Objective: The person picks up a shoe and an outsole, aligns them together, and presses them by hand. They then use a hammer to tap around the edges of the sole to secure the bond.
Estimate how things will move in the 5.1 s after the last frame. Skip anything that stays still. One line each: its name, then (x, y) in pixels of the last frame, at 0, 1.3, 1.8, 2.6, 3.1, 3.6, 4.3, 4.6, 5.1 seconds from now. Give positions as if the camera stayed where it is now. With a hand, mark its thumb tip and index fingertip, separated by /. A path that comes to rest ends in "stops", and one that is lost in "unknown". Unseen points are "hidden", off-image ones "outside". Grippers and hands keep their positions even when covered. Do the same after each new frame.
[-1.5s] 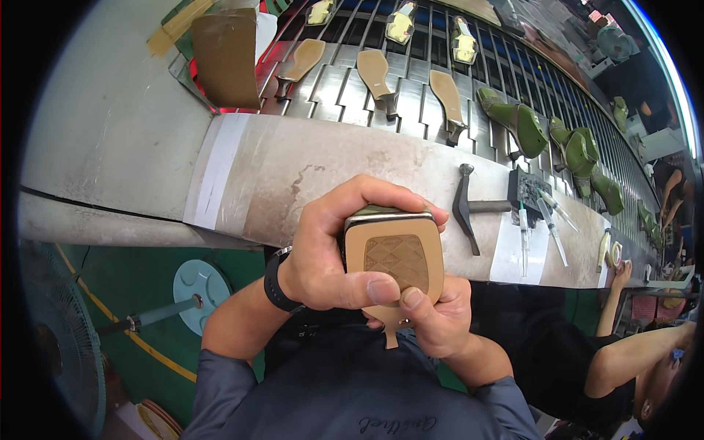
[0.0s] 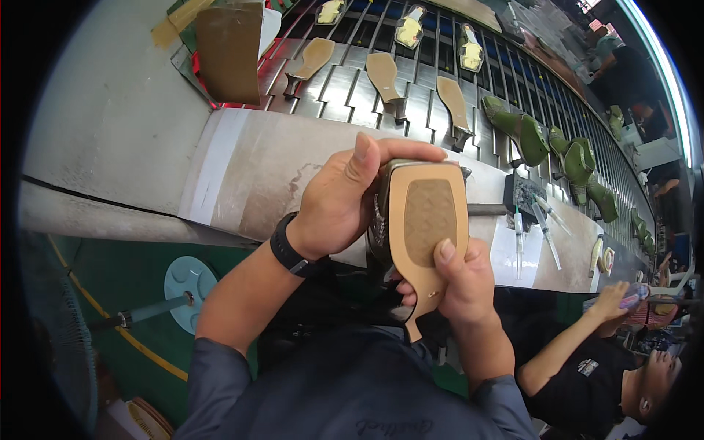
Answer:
green high-heeled shoe with tan outsole: (420, 233) (375, 281) (328, 274) (299, 266) (331, 270) (384, 255) (349, 242) (348, 239) (342, 242)
left hand: (372, 136)/(436, 151) (349, 256)/(351, 238) (354, 272)/(312, 253) (257, 214)/(248, 203) (324, 248)/(310, 214) (274, 186)/(329, 186) (316, 162)/(367, 186) (303, 165)/(371, 184) (303, 170)/(365, 187)
right hand: (440, 232)/(405, 242) (385, 307)/(372, 313) (344, 326)/(369, 331) (334, 288)/(349, 295) (346, 287)/(383, 241) (464, 256)/(440, 243) (377, 264)/(366, 234) (375, 243)/(360, 210) (360, 230)/(350, 204)

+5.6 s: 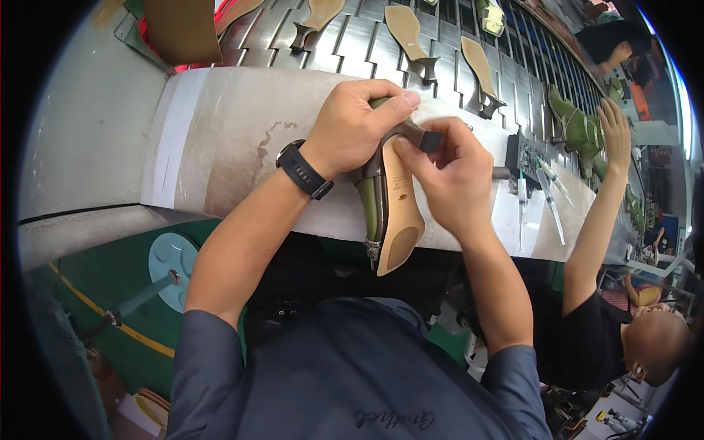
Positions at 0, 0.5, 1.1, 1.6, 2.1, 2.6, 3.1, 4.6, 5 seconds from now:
green high-heeled shoe with tan outsole: (391, 192) (391, 191) (391, 190) (396, 193) (377, 197) (365, 182) (364, 181) (381, 177) (381, 169)
left hand: (413, 95)/(415, 106) (419, 97)/(414, 106) (419, 94)/(413, 103) (419, 91)/(409, 99) (347, 245)/(347, 177) (352, 223)/(355, 172) (353, 223)/(357, 180) (375, 203)/(378, 134) (372, 195)/(373, 136)
right hand: (398, 144)/(416, 139) (392, 150)/(416, 174) (390, 164)/(421, 181) (388, 165)/(411, 161) (394, 219)/(406, 157) (371, 208)/(373, 145) (369, 209)/(371, 150) (398, 196)/(398, 133) (404, 178)/(414, 124)

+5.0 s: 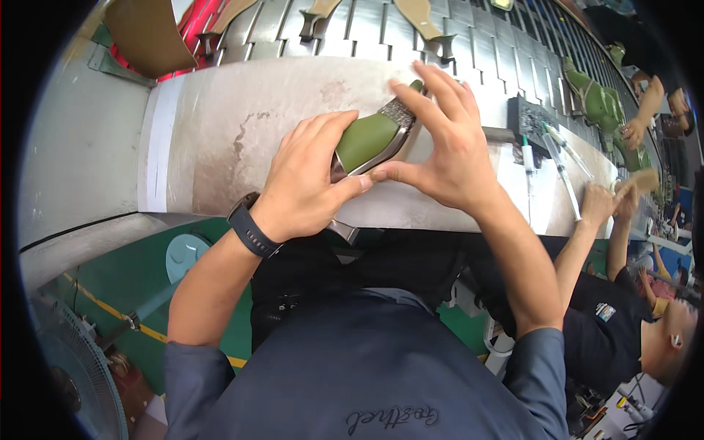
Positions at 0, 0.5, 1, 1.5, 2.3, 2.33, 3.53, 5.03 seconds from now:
green high-heeled shoe with tan outsole: (365, 148) (378, 157) (372, 152) (368, 154) (367, 161) (364, 159) (371, 155) (297, 200)
dark cobbler's hammer: (487, 133) (457, 147) (473, 187) (490, 120) (415, 236) (418, 233) (469, 189) (496, 302)
left hand: (358, 178)/(352, 113) (386, 180)/(404, 97) (379, 183)/(405, 99) (379, 187)/(401, 100) (368, 178)/(382, 96) (366, 175)/(375, 98) (396, 172)/(379, 114) (387, 256)/(384, 207)
right hand: (392, 155)/(394, 94) (462, 145)/(450, 114) (445, 166)/(437, 146) (446, 106)/(443, 94) (384, 212)/(395, 187) (389, 211)/(401, 184) (429, 161)/(431, 143) (423, 297)/(413, 250)

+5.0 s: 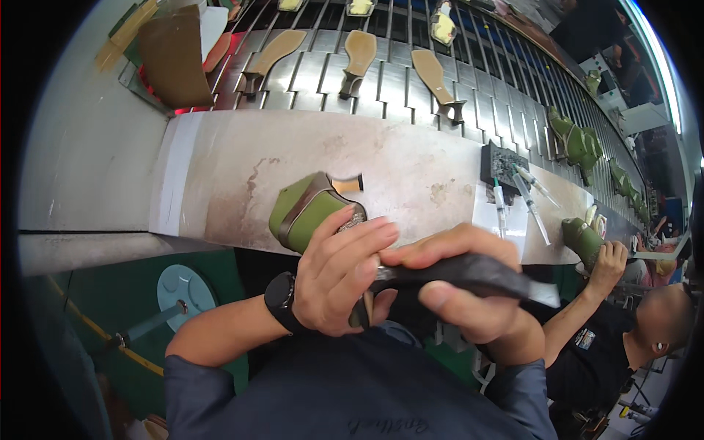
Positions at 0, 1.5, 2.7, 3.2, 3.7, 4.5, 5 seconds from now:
green high-heeled shoe with tan outsole: (324, 225) (301, 191) (324, 212) (322, 205) (304, 188) (254, 174) (331, 131)
dark cobbler's hammer: (468, 275) (385, 278) (366, 153) (360, 129) (386, 232) (365, 181) (361, 189)
left hand: (389, 274)/(392, 229) (337, 250)/(306, 209) (331, 248)/(319, 222) (327, 242)/(316, 217) (318, 237)/(305, 209) (246, 227)/(226, 192) (242, 185)/(239, 166)
right hand: (420, 290)/(412, 256) (341, 268)/(333, 244) (323, 144)/(321, 139) (309, 136)/(311, 139) (331, 234)/(328, 215) (365, 193)/(357, 162) (396, 128)/(366, 125)

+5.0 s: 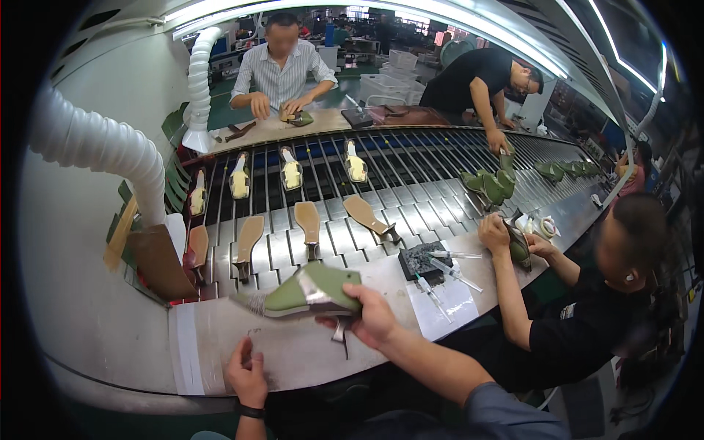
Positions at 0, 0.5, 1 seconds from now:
green high-heeled shoe with tan outsole: (306, 294) (414, 199) (443, 203)
loose tan outsole with heel: (368, 218) (368, 218) (367, 202)
left hand: (257, 351)/(248, 338) (281, 361)/(273, 353) (279, 364)/(271, 356)
right hand: (348, 276)/(328, 282) (409, 180)/(419, 168) (377, 214)/(382, 192)

